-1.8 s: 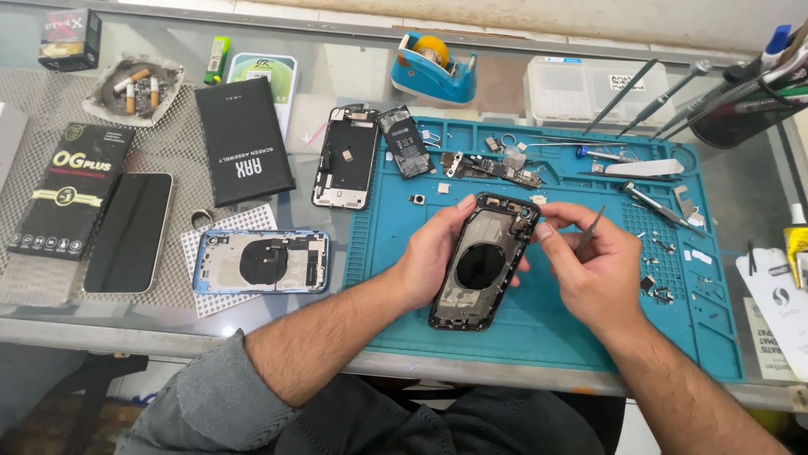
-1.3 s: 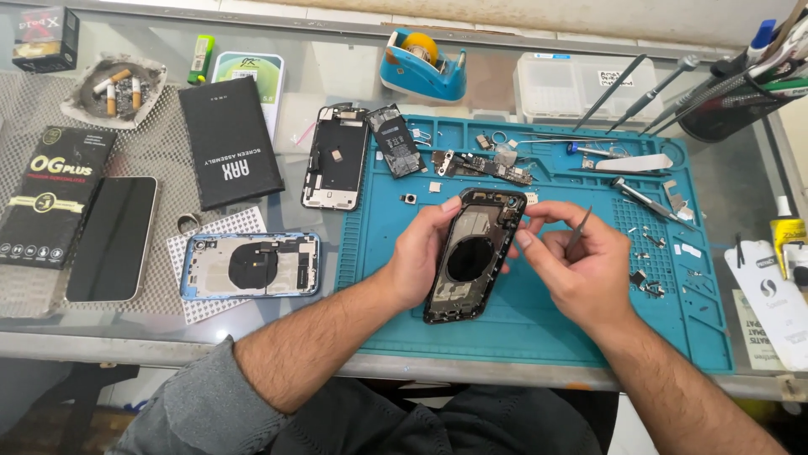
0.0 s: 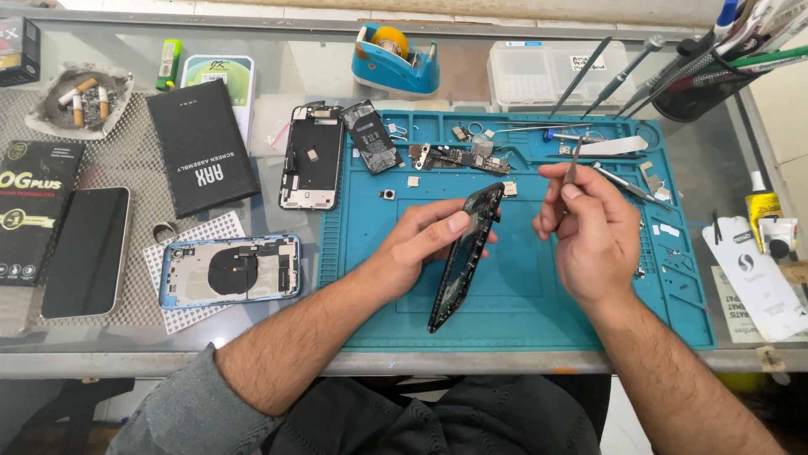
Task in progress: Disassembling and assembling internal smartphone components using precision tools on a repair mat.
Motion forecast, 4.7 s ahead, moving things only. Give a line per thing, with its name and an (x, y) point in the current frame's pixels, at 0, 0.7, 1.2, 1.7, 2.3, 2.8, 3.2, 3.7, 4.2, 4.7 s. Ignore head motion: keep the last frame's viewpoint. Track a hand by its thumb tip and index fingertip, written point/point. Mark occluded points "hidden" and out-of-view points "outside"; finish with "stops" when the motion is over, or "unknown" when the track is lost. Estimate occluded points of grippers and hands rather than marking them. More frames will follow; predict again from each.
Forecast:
black phone housing: (466, 258) (469, 261) (468, 261) (476, 263) (472, 256) (462, 249) (461, 248) (448, 242) (444, 243) (450, 248)
thin metal pry tool: (571, 171) (564, 177) (551, 195) (544, 205) (543, 208) (540, 205) (540, 205) (607, 143) stops
left hand: (464, 220)/(493, 207) (474, 226)/(496, 212) (472, 225)/(500, 216) (489, 243)/(508, 210) (470, 223)/(506, 221) (442, 204)/(495, 215) (439, 203)/(495, 217) (434, 180)/(485, 206) (431, 187)/(482, 201) (458, 196)/(481, 232)
right hand: (566, 190)/(542, 171) (539, 196)/(527, 186) (507, 213)/(512, 195) (500, 222)/(508, 206) (508, 217)/(506, 206) (508, 216)/(505, 206) (506, 219)/(504, 209) (606, 146)/(577, 142) (628, 140)/(614, 134) (571, 135)/(566, 138)

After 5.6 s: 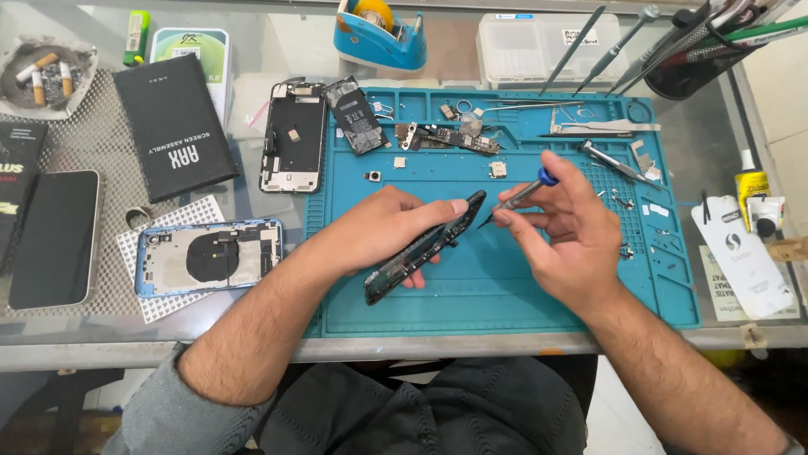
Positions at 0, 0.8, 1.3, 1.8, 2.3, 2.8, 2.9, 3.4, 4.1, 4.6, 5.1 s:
blue-capped screwdriver: (519, 196) (496, 194) (494, 193) (495, 192) (495, 192) (516, 206) (520, 207) (516, 214) (518, 204) stops
left hand: (465, 204)/(441, 254) (461, 200)/(423, 258) stops
right hand: (502, 219)/(545, 156) (483, 222)/(516, 173) (483, 220)/(511, 172) (486, 218)/(513, 173) (486, 220)/(507, 173) (496, 214)/(514, 176) (495, 213)/(513, 174) (485, 214)/(507, 175) (485, 218)/(513, 169) (493, 212)/(512, 166) (488, 215)/(510, 166)

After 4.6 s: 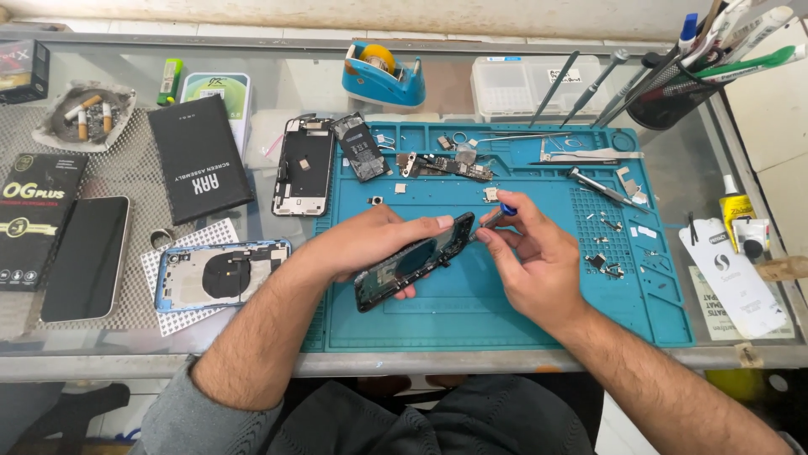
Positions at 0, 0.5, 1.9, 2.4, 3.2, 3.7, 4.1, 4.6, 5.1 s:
black phone housing: (414, 262) (415, 263) (413, 261) (417, 259) (417, 249) (417, 253) (416, 251) (418, 249) (429, 252)
blue-capped screwdriver: (494, 216) (491, 220) (528, 200) (583, 214) (592, 212) (581, 150) (569, 141) stops
thin metal pry tool: (593, 155) (593, 155) (593, 155) (593, 155) (593, 155) (593, 155) (593, 155) (608, 146) (500, 214)
left hand: (445, 224)/(423, 270) (445, 226)/(421, 273) (441, 222)/(421, 272) (448, 213)/(437, 264) (423, 229)/(443, 246) (429, 224)/(443, 252) (429, 223)/(436, 259) (424, 232)/(444, 259) (429, 243)/(463, 235)
right hand: (484, 232)/(499, 190) (479, 235)/(497, 190) (512, 219)/(544, 164) (581, 217)/(577, 201) (594, 214)/(598, 193) (603, 150)/(587, 145) (597, 149)/(588, 147) (610, 144)/(606, 141) (518, 228)/(507, 219)

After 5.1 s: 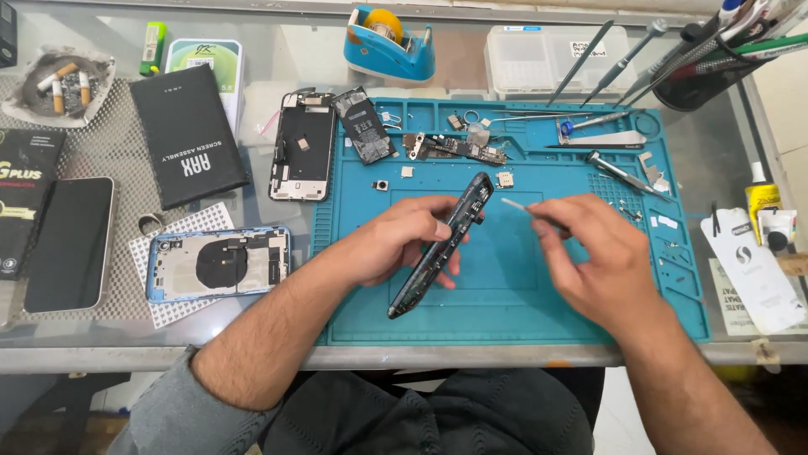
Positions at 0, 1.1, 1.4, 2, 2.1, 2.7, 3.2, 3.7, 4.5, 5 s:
black phone housing: (441, 245) (445, 255) (445, 253) (445, 257) (446, 255) (449, 258) (450, 262) (447, 229) (419, 256) (401, 262)
thin metal pry tool: (537, 216) (524, 204) (522, 202) (521, 199) (521, 200) (557, 221) (546, 233) (597, 245) (749, 451) hidden
tiny metal pin: hidden hidden hidden hidden hidden hidden hidden (540, 207) (571, 198) (606, 188)
left hand: (443, 237)/(477, 226) (452, 246)/(480, 220) (451, 244)/(478, 219) (453, 246)/(480, 221) (451, 246)/(479, 221) (450, 248)/(487, 236) (452, 251)/(491, 236) (457, 202)/(479, 225) (418, 236)/(434, 234) (417, 256)/(383, 205)
right hand: (538, 220)/(527, 211) (520, 220)/(509, 214) (523, 220)/(509, 213) (522, 219)/(512, 211) (522, 220)/(512, 212) (516, 226)/(512, 216) (507, 228)/(503, 218) (544, 212)/(547, 211) (575, 202)/(575, 207) (610, 190)/(607, 200)

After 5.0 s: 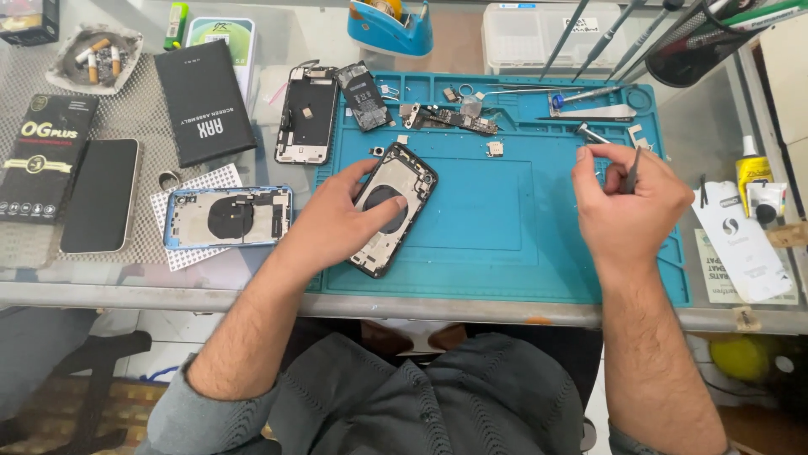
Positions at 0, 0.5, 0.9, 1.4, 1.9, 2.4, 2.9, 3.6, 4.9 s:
black phone housing: (390, 210) (385, 211) (378, 219) (370, 222) stops
blue phone housing: (229, 217) (229, 217) (229, 217) (229, 217) (233, 216) (245, 220) (244, 211) (214, 214) (502, 214)
thin metal pry tool: (633, 172) (614, 175) (609, 177) (606, 180) (599, 186) (599, 185) (597, 185) (602, 182) (580, 234)
tiny metal pin: (585, 144) (567, 149) (563, 152) (560, 153) (553, 156) (552, 157) (551, 156) (549, 161) (538, 229)
left hand: (402, 199)/(377, 159) (410, 240)/(354, 177) (401, 246)/(346, 220) (334, 229)/(301, 168) (229, 249)/(228, 183) (210, 253)/(259, 189) (284, 186)/(188, 175) (261, 250)/(156, 196) (458, 243)/(504, 176)
right hand: (588, 147)/(585, 155) (572, 153)/(571, 161) (568, 154)/(566, 165) (563, 156)/(563, 163) (557, 160)/(557, 167) (557, 160)/(556, 167) (555, 160)/(555, 167) (553, 168)/(552, 170) (544, 241)/(545, 248)

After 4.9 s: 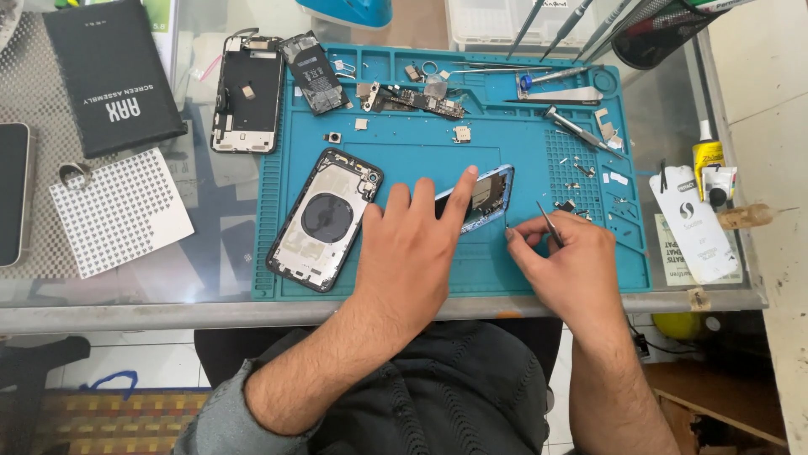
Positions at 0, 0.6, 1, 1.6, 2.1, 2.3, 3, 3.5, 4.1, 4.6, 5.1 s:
blue phone housing: (470, 206) (478, 202) (477, 196) (484, 187) stops
thin metal pry tool: (549, 225) (540, 206) (622, 187) (552, 193) (544, 193) (572, 189) (574, 81) (569, 75) stops
black tweezers: (553, 102) (553, 102) (553, 102) (553, 102) (553, 102) (553, 102) (553, 102) (553, 102) (545, 98) (589, 55) (689, 224)
left hand: (423, 240)/(471, 167) (431, 234)/(475, 176) (415, 228)/(473, 175) (454, 206)/(472, 183) (449, 204)/(471, 181) (446, 206)/(470, 181) (446, 205)/(470, 180) (440, 207)/(468, 180) (449, 203)/(468, 179) stops
right hand: (513, 233)/(514, 240) (505, 221)/(504, 231) (574, 201)/(573, 205) (509, 223)/(508, 235) (505, 220)/(498, 224) (528, 217)/(522, 215) (581, 89)/(569, 83) (562, 97)/(551, 95) (561, 103)/(552, 96) (595, 74)/(585, 59) (627, 226)/(621, 202)

